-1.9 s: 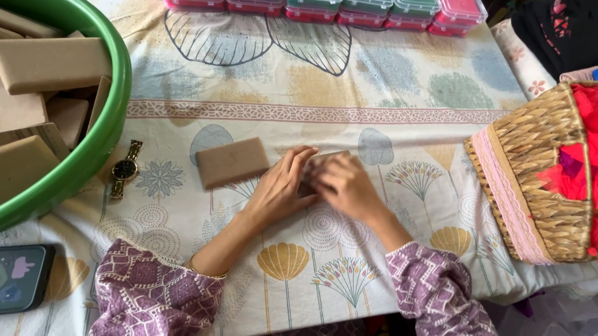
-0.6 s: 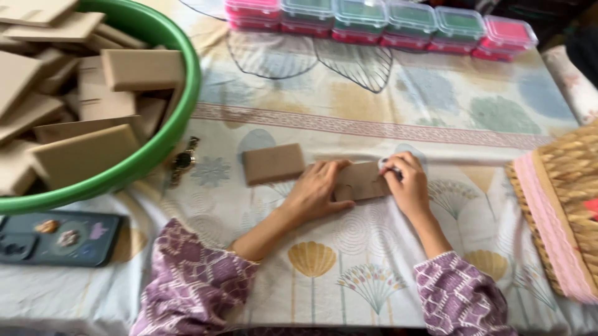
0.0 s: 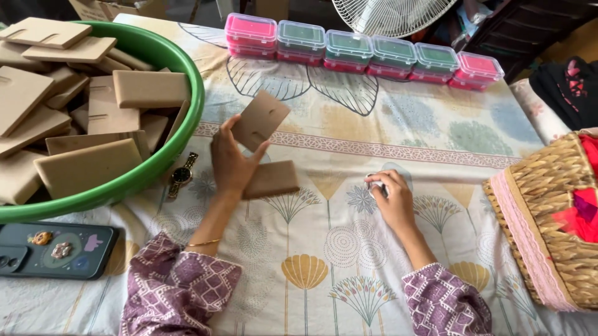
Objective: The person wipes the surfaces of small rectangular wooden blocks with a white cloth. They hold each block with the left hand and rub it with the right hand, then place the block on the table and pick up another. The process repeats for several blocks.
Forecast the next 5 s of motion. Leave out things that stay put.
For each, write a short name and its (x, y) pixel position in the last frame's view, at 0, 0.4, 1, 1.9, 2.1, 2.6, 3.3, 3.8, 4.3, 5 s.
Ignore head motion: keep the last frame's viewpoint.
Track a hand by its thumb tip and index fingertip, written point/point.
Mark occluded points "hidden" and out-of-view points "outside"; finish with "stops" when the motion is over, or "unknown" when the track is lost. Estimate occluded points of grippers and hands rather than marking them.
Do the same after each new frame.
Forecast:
brown rectangular wooden block: (260, 120) (259, 133) (256, 140) stops
brown rectangular wooden block: (270, 179) (270, 179) (339, 175) (348, 186) (353, 179) (348, 187) (357, 178) (378, 172) (346, 191) (348, 193)
small white cloth: (377, 187) (376, 184) (378, 187) (359, 175) (339, 194) (359, 173) (346, 186) (412, 180) (362, 186) (362, 174)
left hand: (271, 143)/(233, 116) (295, 168)/(280, 134) (344, 200)/(334, 156) (341, 218)/(333, 180) (345, 227)/(332, 180) (336, 206)/(332, 177) (326, 185)/(328, 169) (344, 208)/(332, 165) (346, 221)/(328, 177) (346, 226)/(325, 178)
right hand: (372, 185)/(369, 183) (374, 185)/(369, 182) (374, 188)/(369, 185) (360, 187)/(359, 175) (343, 207)/(338, 197) (343, 207)/(358, 164) (339, 207)/(340, 184) (403, 174)/(405, 164) (357, 194)/(362, 179) (369, 186)/(355, 174)

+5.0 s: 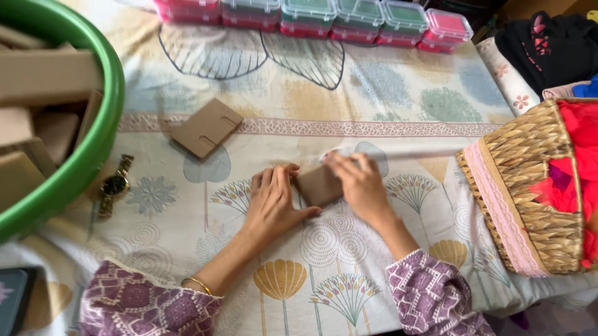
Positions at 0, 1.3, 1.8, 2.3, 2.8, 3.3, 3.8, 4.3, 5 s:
brown rectangular wooden block: (320, 184) (313, 191) (316, 176) (299, 186) (304, 185) (320, 183) (319, 184) (324, 178) (318, 183)
small white cloth: (333, 159) (327, 195) (342, 188) (314, 188) (320, 187) (359, 164) (331, 169) (306, 185) (328, 170)
left hand: (320, 217)/(293, 168) (312, 196)/(293, 172) (302, 221)/(316, 192) (321, 254)/(353, 246) (321, 244)/(369, 264) (308, 186)/(302, 165) (316, 214)/(302, 160) (316, 217)/(299, 163) (316, 211)/(300, 165)
right hand: (341, 170)/(325, 159) (322, 200)/(318, 183) (327, 187)/(333, 176) (308, 194)/(309, 179) (312, 192)/(311, 178) (338, 170)/(348, 152) (338, 183)/(326, 170) (318, 196)/(308, 189) (338, 182)/(324, 173)

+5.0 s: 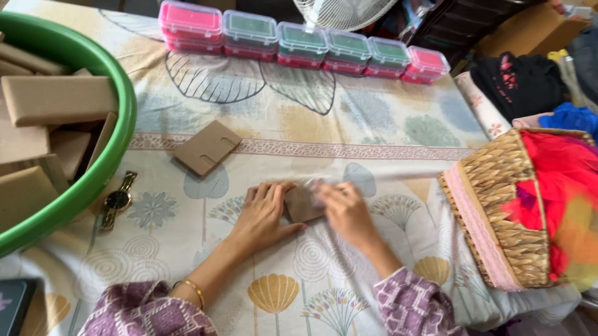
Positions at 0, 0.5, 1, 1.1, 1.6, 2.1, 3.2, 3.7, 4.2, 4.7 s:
brown rectangular wooden block: (306, 203) (314, 201) (307, 197) (304, 198) (314, 201) (314, 205) (305, 205) (308, 204) (313, 214) (306, 210)
small white cloth: (317, 190) (298, 203) (298, 193) (302, 194) (335, 201) (342, 179) (303, 195) (311, 200) (332, 204) (299, 209)
left hand: (305, 230)/(290, 185) (304, 232)/(292, 190) (301, 228)/(282, 184) (300, 226)/(282, 183) (291, 202)/(290, 194) (289, 200)/(291, 191) (304, 230)/(291, 179) (305, 230)/(290, 180) (294, 206)/(296, 197) (301, 233)/(292, 180)
right hand: (327, 202)/(314, 193) (310, 218)/(301, 210) (294, 223)/(289, 198) (302, 214)/(297, 190) (323, 211)/(324, 195) (350, 178)/(348, 173) (304, 223)/(294, 195) (306, 237)/(300, 191) (322, 213)/(324, 201) (299, 240)/(293, 198)

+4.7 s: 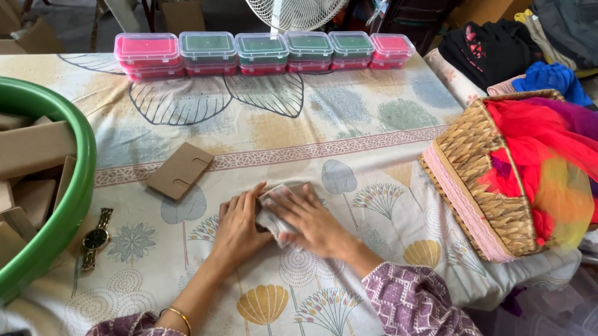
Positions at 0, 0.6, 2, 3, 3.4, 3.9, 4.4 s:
brown rectangular wooden block: (284, 210) (288, 204) (287, 197) (289, 204) (283, 202) (297, 202) (286, 203)
small white cloth: (276, 211) (303, 185) (314, 191) (279, 199) (309, 202) (334, 168) (303, 188)
left hand: (282, 234)/(264, 182) (290, 234)/(266, 189) (265, 203)/(265, 195) (286, 234)/(263, 182) (277, 211)/(260, 191) (276, 212)/(269, 200) (292, 234)/(268, 188)
right hand: (280, 242)/(267, 200) (313, 196)/(295, 185) (313, 203)/(305, 184) (287, 226)/(270, 205) (308, 210)/(294, 191) (332, 170)/(337, 151) (308, 193)/(296, 178)

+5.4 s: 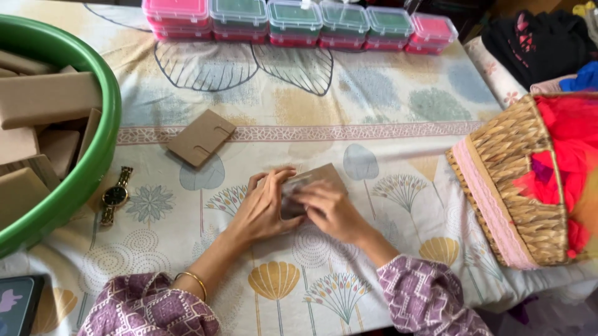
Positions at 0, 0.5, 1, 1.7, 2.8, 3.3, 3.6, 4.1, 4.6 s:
small white cloth: (295, 193) (298, 189) (319, 165) (294, 199) (304, 204) (324, 176) (305, 182) (297, 197) (306, 178)
left hand: (303, 215)/(290, 169) (306, 218)/(291, 167) (307, 222)/(290, 166) (307, 219)/(292, 166) (306, 222)/(292, 163) (309, 224)/(293, 166) (308, 226)/(291, 167) (304, 219)/(293, 166) (305, 216)/(293, 164)
right hand: (310, 203)/(295, 195) (308, 198)/(295, 196) (326, 176)/(311, 172) (306, 209)/(295, 202) (312, 208)/(308, 211) (319, 188)/(312, 177) (314, 197)/(305, 188) (306, 209)/(300, 205) (313, 192)/(301, 184)

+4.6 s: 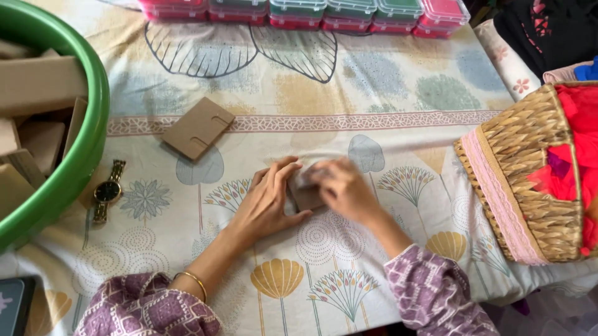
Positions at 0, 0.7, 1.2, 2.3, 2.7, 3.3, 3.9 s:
brown rectangular wooden block: (311, 190) (308, 186) (325, 188) (311, 189) (313, 189) (303, 184) (307, 184)
small white cloth: (310, 175) (313, 175) (357, 164) (315, 170) (319, 167) (313, 166) (322, 162)
left hand: (309, 215)/(297, 161) (311, 206)/(298, 170) (296, 186)/(300, 175) (316, 219)/(296, 169) (310, 214)/(295, 172) (307, 212)/(287, 172) (307, 211)/(289, 168)
right hand: (317, 190)/(305, 182) (322, 190)/(315, 176) (334, 182)/(337, 172) (323, 185)/(309, 170) (329, 178)/(318, 165) (307, 210)/(297, 171) (325, 177)/(312, 157)

